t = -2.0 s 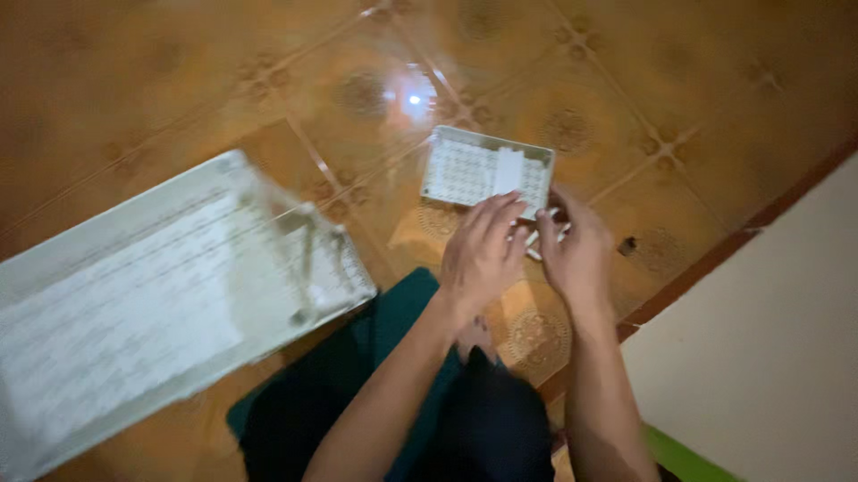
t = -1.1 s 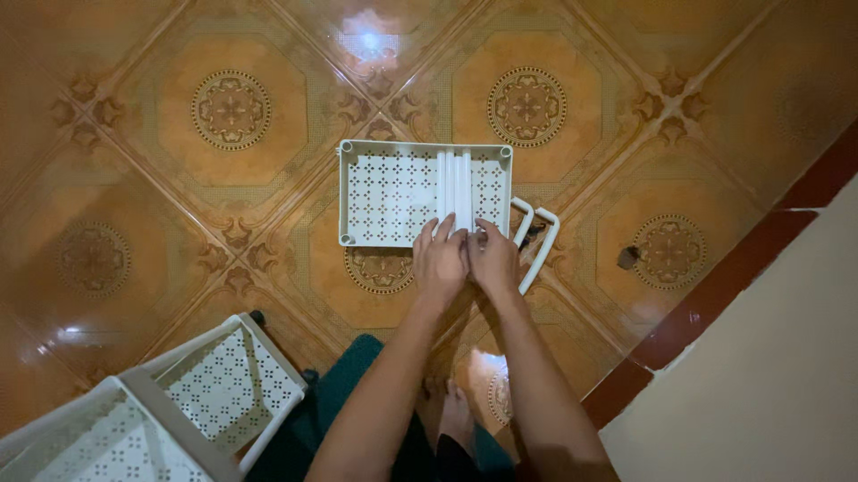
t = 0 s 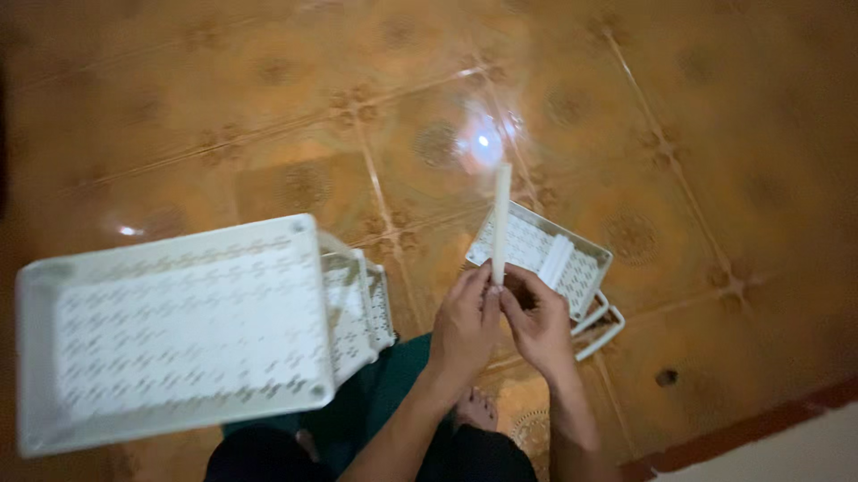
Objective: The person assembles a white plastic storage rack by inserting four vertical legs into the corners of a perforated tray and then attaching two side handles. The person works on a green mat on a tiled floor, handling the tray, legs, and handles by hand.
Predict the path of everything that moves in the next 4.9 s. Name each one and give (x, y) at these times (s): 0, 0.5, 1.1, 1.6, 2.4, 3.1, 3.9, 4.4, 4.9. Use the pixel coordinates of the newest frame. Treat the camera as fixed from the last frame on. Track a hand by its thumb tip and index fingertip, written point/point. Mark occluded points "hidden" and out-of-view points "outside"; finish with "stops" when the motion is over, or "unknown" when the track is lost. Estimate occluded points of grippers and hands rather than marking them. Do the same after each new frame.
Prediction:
white plastic tiered storage rack: (188, 335) (188, 335) (188, 335) (188, 335) (188, 335) (188, 335) (217, 339) (222, 332) (224, 329)
white plastic leg tube: (501, 225) (356, 295) (327, 342) (346, 351) (345, 358) (335, 372) (343, 356) (345, 351) (348, 349)
left hand: (493, 288)/(493, 263) (354, 372)/(341, 325) (340, 376)/(342, 328) (342, 377)/(346, 338) (354, 381)/(347, 338) (352, 392)/(348, 358) (357, 386)/(354, 352) (355, 383)/(354, 343) (354, 381)/(355, 351)
right hand: (500, 290)/(500, 268) (376, 348)/(371, 316) (356, 368)/(342, 336) (368, 367)/(355, 337) (367, 373)/(349, 348) (367, 379)/(350, 356) (369, 370)/(355, 349) (362, 376)/(349, 349) (359, 375)/(350, 348)

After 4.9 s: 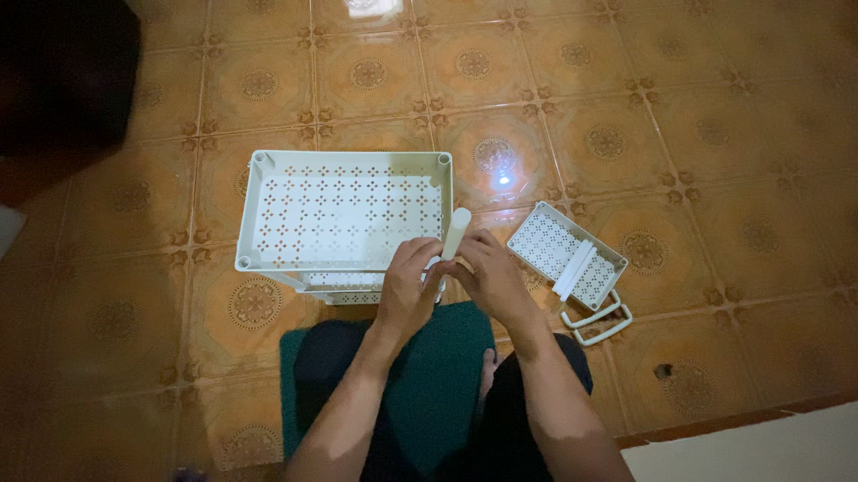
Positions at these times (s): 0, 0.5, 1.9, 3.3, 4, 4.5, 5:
white plastic tiered storage rack: (346, 218) (342, 224) (378, 182) (369, 166) stops
white plastic leg tube: (454, 234) (446, 239) (320, 235) (199, 195) stops
white plastic leg tube: (579, 273) (579, 273) (579, 273) (579, 273) (593, 257) (597, 256) (591, 238)
left hand: (451, 262)/(448, 247) (444, 271)/(437, 250) (372, 264)/(327, 249) (591, 262)/(599, 235) (576, 284)/(579, 271) (574, 288)/(578, 276) (575, 255)/(583, 245)
right hand: (444, 270)/(442, 247) (443, 273)/(436, 240) (448, 249)/(447, 232) (608, 266)/(624, 253) (578, 286)/(587, 283) (583, 284)/(594, 282) (574, 271)/(580, 263)

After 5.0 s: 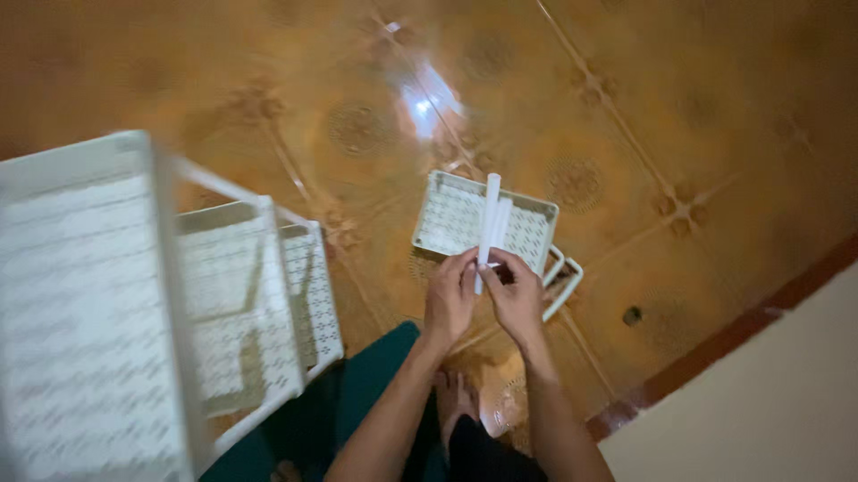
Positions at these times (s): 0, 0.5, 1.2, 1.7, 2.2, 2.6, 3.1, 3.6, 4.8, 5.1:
white plastic tiered storage rack: (121, 315) (121, 315) (121, 315) (121, 315) (121, 315) (85, 318) (104, 306) (95, 316) (142, 265) (196, 270)
white plastic leg tube: (488, 230) (262, 353) outside outside outside outside outside outside (14, 469) outside
left hand: (472, 263)/(479, 245) (327, 407)/(299, 354) outside/(66, 473) (168, 481)/(126, 428) outside/(152, 442) outside/(136, 464) (198, 452)/(169, 447) (188, 458)/(153, 445) (134, 455)/(132, 429) (86, 466)/(58, 448)
right hand: (483, 269)/(489, 253) (326, 387)/(320, 351) outside/(70, 472) (161, 479)/(105, 451) outside outside/(121, 472) outside/(142, 478) outside (186, 388)/(171, 380) (171, 413)/(165, 404)

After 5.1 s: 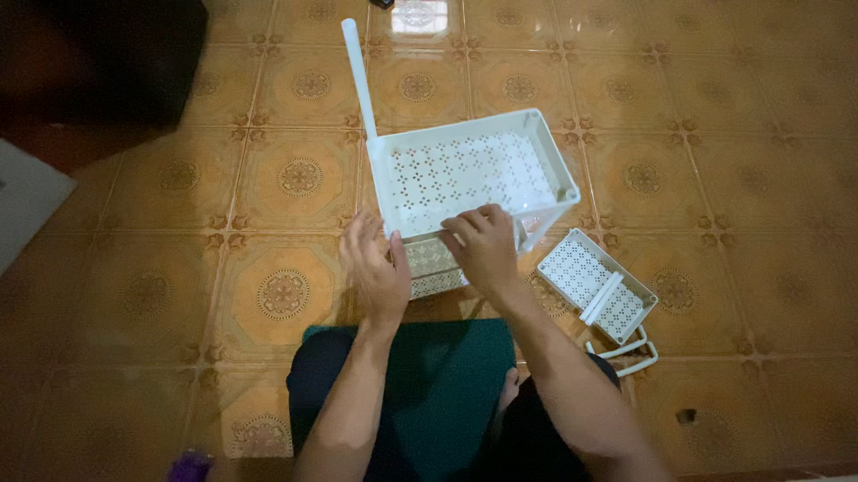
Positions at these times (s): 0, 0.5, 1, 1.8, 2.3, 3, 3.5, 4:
white plastic tiered storage rack: (469, 181) (458, 197) (428, 212) (377, 214) stops
white plastic leg tube: (359, 80) (343, 85) (326, 96) (230, 17) stops
white plastic leg tube: (381, 198) (350, 196) (306, 212) (183, 147) stops
white plastic leg tube: (605, 300) (605, 300) (605, 300) (605, 300) (605, 300) (619, 271) (627, 271) (621, 229)
left hand: (397, 234)/(381, 221) (447, 253)/(438, 231) (450, 243)/(439, 249) (564, 273)/(559, 251) (614, 286)/(612, 272) (593, 305)/(596, 296) (599, 300)/(602, 290) (617, 260)/(615, 253)
right hand: (440, 235)/(447, 226) (506, 217)/(511, 196) (531, 231)/(527, 209) (591, 246)/(591, 219) (631, 298)/(634, 295) (608, 295)/(614, 293) (610, 295)/(617, 292) (605, 279)/(610, 268)

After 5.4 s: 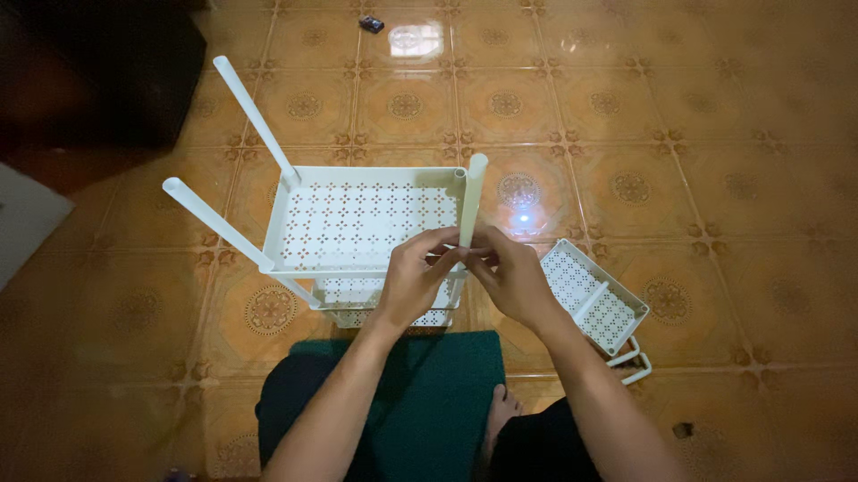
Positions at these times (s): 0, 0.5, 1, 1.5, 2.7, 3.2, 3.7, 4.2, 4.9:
white plastic leg tube: (256, 118) (256, 118) (256, 118) (256, 118) (256, 118) (256, 118) (256, 118) (256, 118) (277, 87)
white plastic leg tube: (217, 224) (217, 224) (217, 224) (217, 224) (217, 224) (217, 224) (217, 224) (217, 224) (202, 180)
white plastic leg tube: (472, 201) (497, 205) (495, 208) (482, 212) (474, 211) (471, 214) (471, 212) (471, 216) (435, 264)
left hand: (465, 249)/(469, 228) (467, 255)/(470, 232) (472, 256)/(472, 230) (467, 255)/(467, 234) (458, 254)/(465, 230) (468, 254)/(462, 234) (460, 249)/(462, 233) (465, 263)/(453, 249) (441, 288)/(427, 287)
right hand: (465, 257)/(464, 232) (473, 257)/(468, 234) (473, 258)/(468, 239) (469, 260)/(468, 242) (464, 262)/(463, 244) (461, 263)/(454, 246) (453, 265)/(456, 246) (462, 274)/(450, 239) (469, 238)/(469, 208)

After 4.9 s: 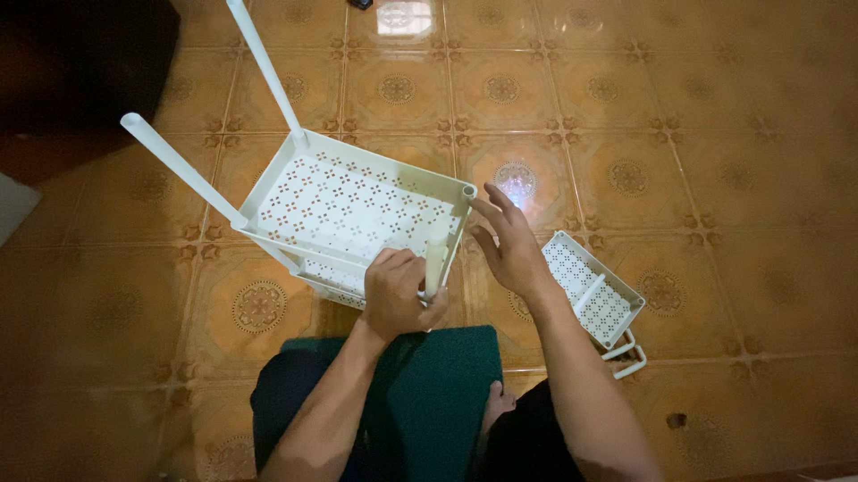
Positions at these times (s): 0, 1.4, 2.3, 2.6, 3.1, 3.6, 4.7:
white plastic tiered storage rack: (355, 214) (375, 180) (336, 217) stops
white plastic leg tube: (265, 67) (284, 59) hidden hidden hidden hidden outside
white plastic leg tube: (184, 170) (399, 54) hidden hidden hidden hidden outside
white plastic leg tube: (434, 262) (271, 216) hidden hidden hidden hidden (121, 231)
white plastic leg tube: (589, 295) (589, 295) (589, 295) (589, 295) (593, 271) (591, 270) (405, 161)
left hand: (441, 285)/(426, 285) (418, 267)/(421, 255) (590, 293)/(592, 276) (575, 296)/(578, 285) (583, 284)/(582, 280) (582, 282)/(584, 274) (371, 241)/(372, 205)
right hand: (472, 232)/(473, 201) (433, 269)/(434, 251) (624, 293)/(629, 291) (598, 300)/(603, 298) (583, 294)/(584, 291) (583, 291)/(585, 285) (385, 225)/(391, 197)

